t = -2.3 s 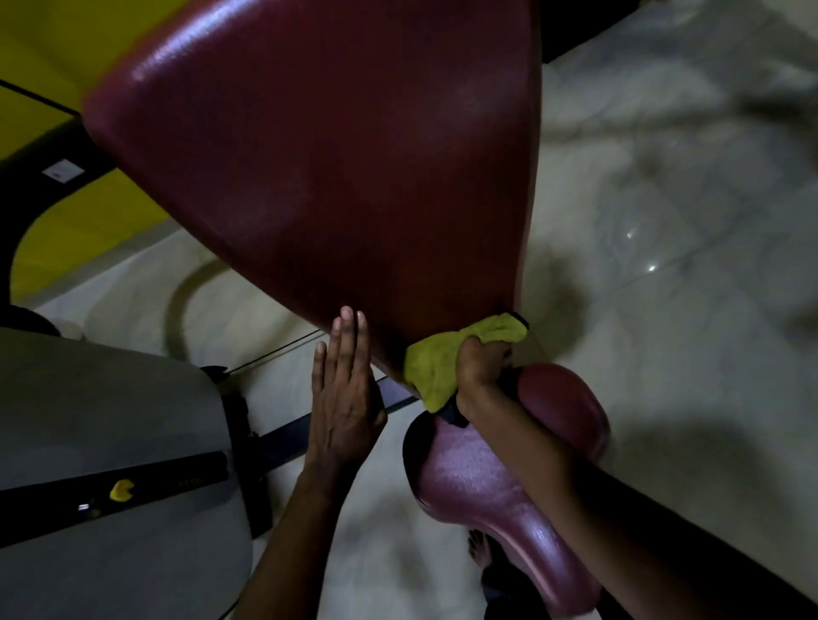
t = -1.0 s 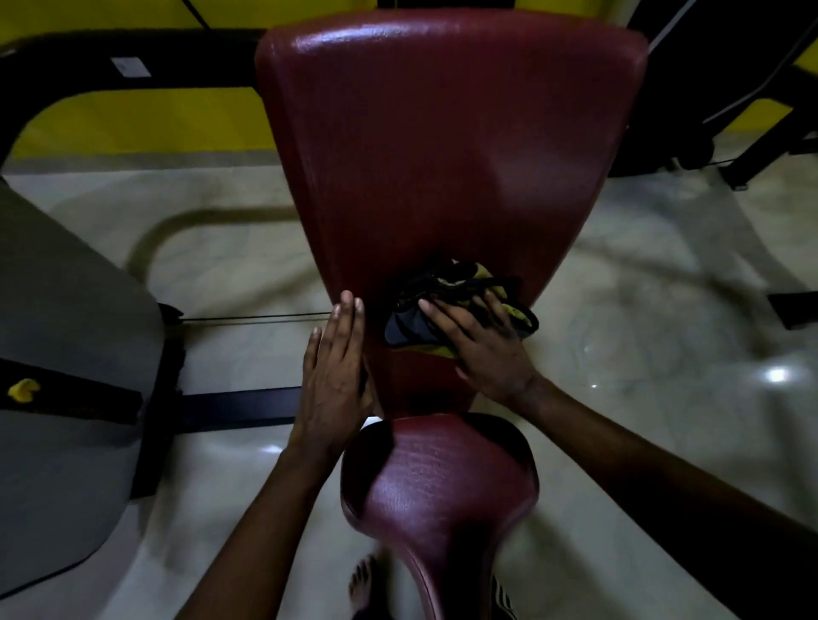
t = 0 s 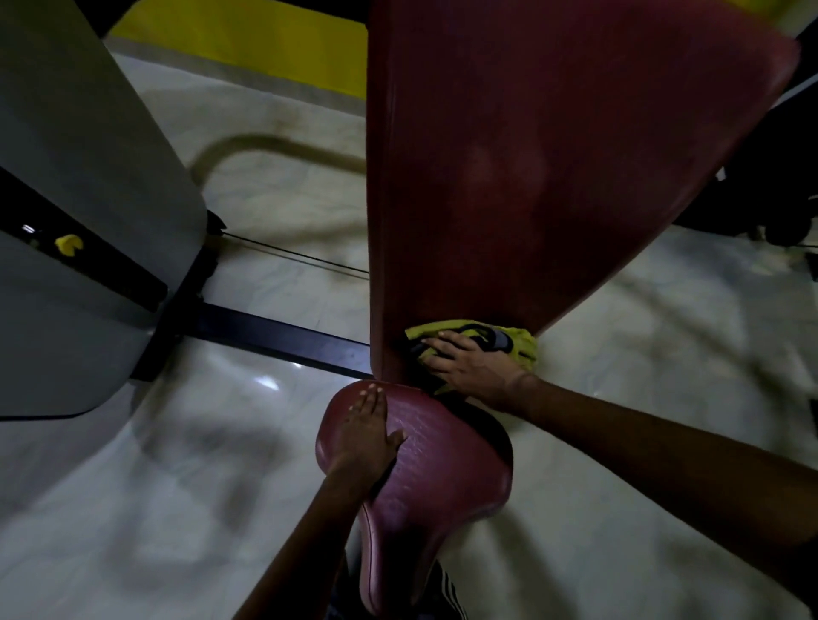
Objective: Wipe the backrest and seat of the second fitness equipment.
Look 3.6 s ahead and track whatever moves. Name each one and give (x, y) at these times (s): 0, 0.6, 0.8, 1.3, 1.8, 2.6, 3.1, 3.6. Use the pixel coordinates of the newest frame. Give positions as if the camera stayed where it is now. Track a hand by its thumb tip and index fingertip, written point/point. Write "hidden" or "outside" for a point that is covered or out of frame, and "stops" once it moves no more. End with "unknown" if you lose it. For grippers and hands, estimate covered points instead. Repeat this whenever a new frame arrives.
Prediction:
yellow and dark gray cleaning cloth: (473, 345) (448, 356) (443, 355) (492, 368) (529, 392) (492, 435) (464, 457) (458, 470)
left hand: (407, 424)/(378, 382) (405, 424)/(373, 384) (404, 423)/(373, 384) (401, 424)/(373, 382) (454, 413)/(443, 356) (423, 429)/(415, 397) (391, 456)/(366, 422) (388, 465)/(363, 426)
right hand: (458, 378)/(446, 366) (457, 390)/(442, 385) (434, 386)/(418, 379) (477, 394)/(454, 375) (531, 422)/(537, 375) (499, 433)/(494, 398) (450, 476)/(469, 438) (453, 451)/(474, 441)

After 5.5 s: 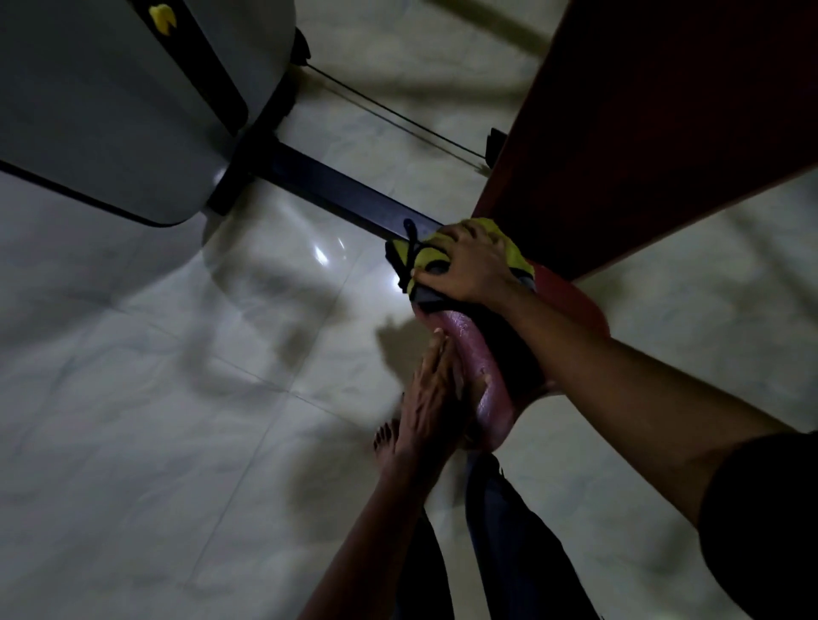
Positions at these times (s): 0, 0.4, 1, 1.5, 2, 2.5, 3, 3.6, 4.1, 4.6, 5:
yellow and dark gray cleaning cloth: (454, 262) (532, 285) (574, 309) (582, 351) (543, 368) (494, 390) (484, 394) (462, 320) (450, 296) (465, 290) (506, 296)
right hand: (421, 270)/(436, 240) (504, 273)/(529, 251) (578, 307)/(601, 304) (591, 350)/(615, 366) (550, 367)/(583, 385) (476, 400)/(515, 382) (435, 408)/(453, 370) (421, 345)/(417, 312) (408, 317)/(411, 277) (446, 281)/(466, 255) (457, 274)/(505, 255)

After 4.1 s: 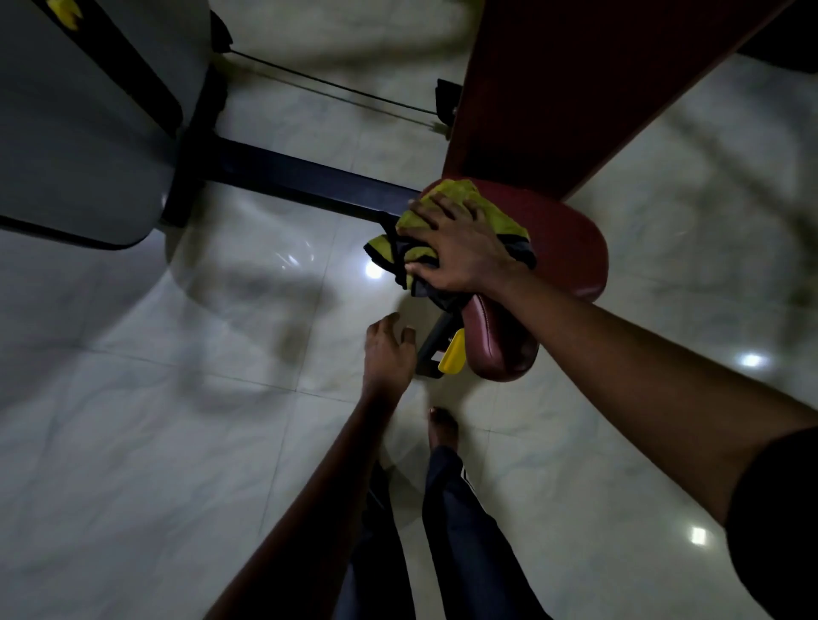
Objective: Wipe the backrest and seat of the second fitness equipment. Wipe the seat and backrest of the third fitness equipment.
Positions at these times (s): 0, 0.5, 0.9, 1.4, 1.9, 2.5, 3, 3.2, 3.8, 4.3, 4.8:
yellow and dark gray cleaning cloth: (447, 238) (461, 228) (502, 225) (558, 259) (565, 302) (501, 383) (566, 343) (620, 328) hidden hidden hidden
left hand: (409, 329)/(397, 316) (409, 298)/(397, 273) (419, 268)/(412, 250) (470, 255)/(424, 225) (471, 256)/(423, 225) (476, 263)/(421, 224) (473, 266)/(446, 234) (494, 254)/(461, 216) unknown
right hand: (410, 268)/(403, 229) (441, 221)/(453, 195) (450, 213)/(491, 187) (539, 257)/(571, 256) (565, 304)/(571, 313) (535, 341)/(515, 340) (599, 289)/(581, 314) (671, 226)/(612, 277) unknown

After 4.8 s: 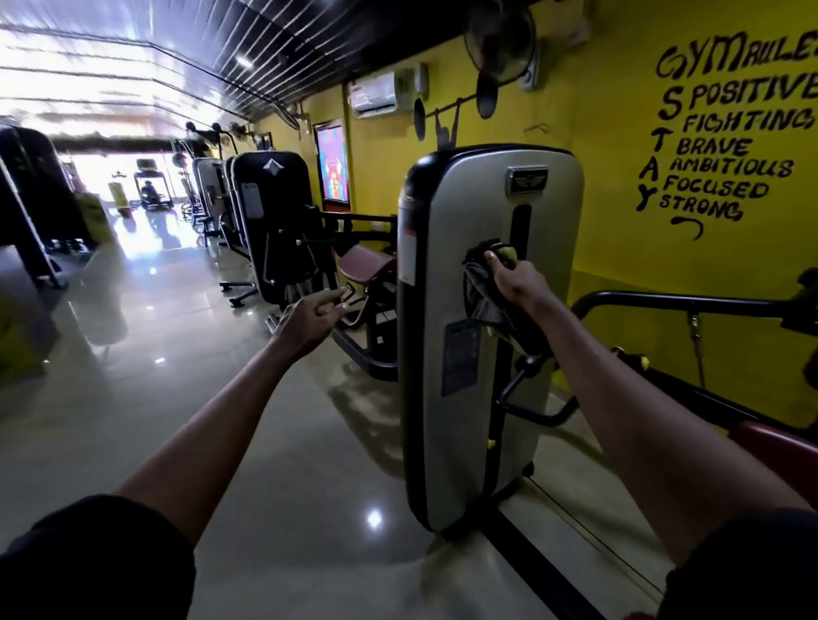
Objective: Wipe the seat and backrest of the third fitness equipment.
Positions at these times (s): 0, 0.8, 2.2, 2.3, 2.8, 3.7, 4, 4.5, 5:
yellow and dark gray cleaning cloth: (496, 297) (365, 251) (348, 206) (352, 208) (367, 208) (390, 242) (384, 254) (383, 254) (373, 254)
left hand: (351, 307)/(349, 294) (268, 255)/(271, 245) (302, 208)/(304, 204) (306, 207)/(309, 204) (329, 206)/(332, 205) (360, 235)/(364, 236) (359, 245)/(364, 247) stops
right hand: (489, 250)/(506, 277) (357, 219)/(372, 241) (348, 194)/(351, 202) (351, 195)/(354, 204) (366, 197)/(372, 205) (386, 240)/(394, 245) (378, 250)/(388, 254) (380, 249)/(389, 254) (371, 251)/(380, 251)

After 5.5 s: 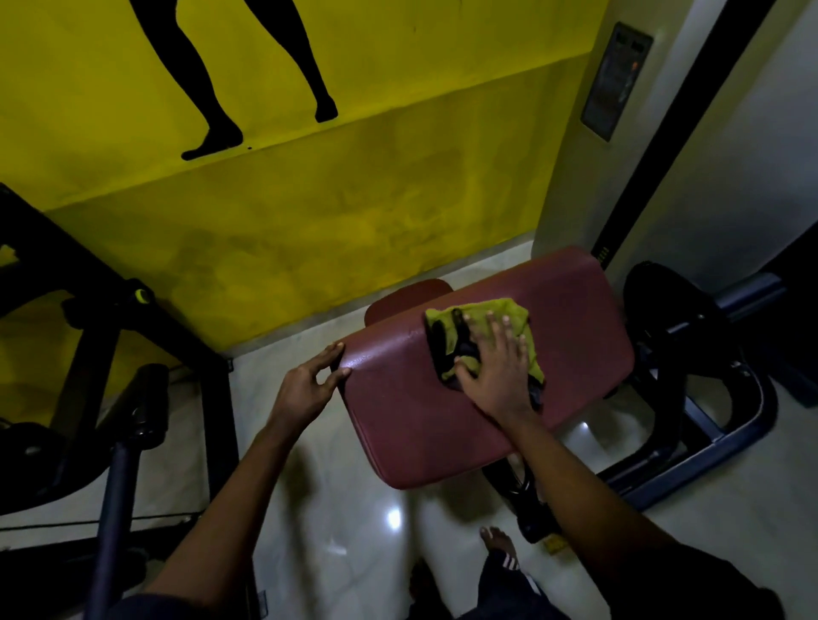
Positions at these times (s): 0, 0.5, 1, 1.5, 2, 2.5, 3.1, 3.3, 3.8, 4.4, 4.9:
yellow and dark gray cleaning cloth: (482, 345) (433, 411) (434, 414) (451, 389) (420, 344) (385, 391) (387, 418) (388, 423) (386, 387) (415, 440) (477, 391)
left hand: (349, 370)/(341, 343) (347, 365)/(343, 343) (355, 373)/(342, 345) (349, 374)/(333, 349) (303, 340)/(335, 350) (289, 335)/(335, 350) (291, 330)/(336, 349) (285, 325)/(335, 350) (281, 332)/(332, 350) (343, 379)/(326, 353) (354, 396)/(339, 379)
right hand: (457, 363)/(475, 318) (417, 455)/(409, 399) (418, 455)/(416, 397) (420, 417)/(435, 364) (381, 359)/(395, 334) (354, 425)/(346, 382) (356, 468)/(345, 434) (374, 471)/(351, 443) (357, 420)/(350, 385) (401, 481)/(381, 443) (449, 387)/(469, 375)

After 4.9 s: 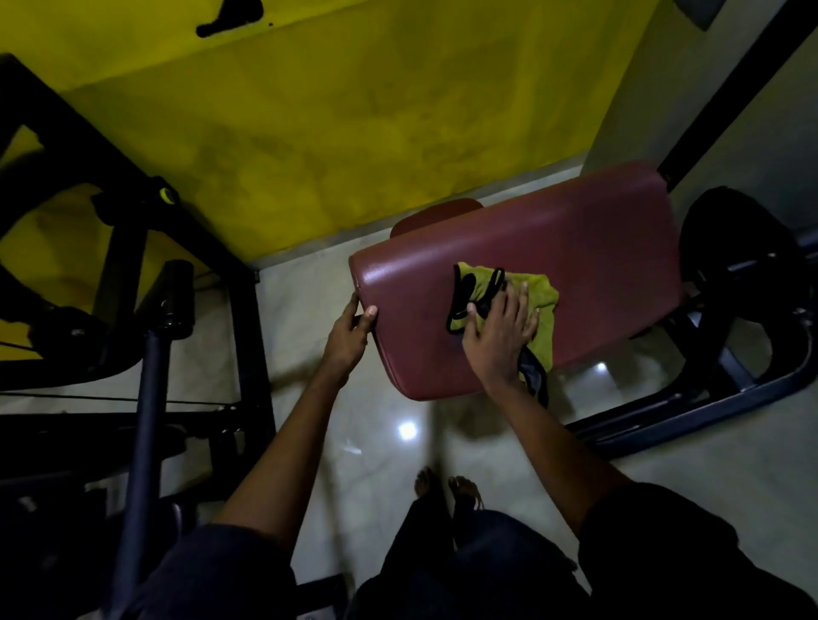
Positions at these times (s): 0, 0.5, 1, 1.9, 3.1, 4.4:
yellow and dark gray cleaning cloth: (504, 313) (447, 276) (457, 254) (501, 322) (525, 345) (561, 300)
left hand: (375, 306)/(361, 290) (372, 318)/(359, 294) (363, 309)/(356, 286) (401, 278)/(397, 241) (430, 269)/(421, 230) (482, 260)/(473, 221)
right hand: (474, 307)/(497, 297) (406, 277)/(418, 258) (425, 242)/(448, 229) (481, 307)/(516, 307) (511, 328)/(535, 331) (545, 280)/(567, 279)

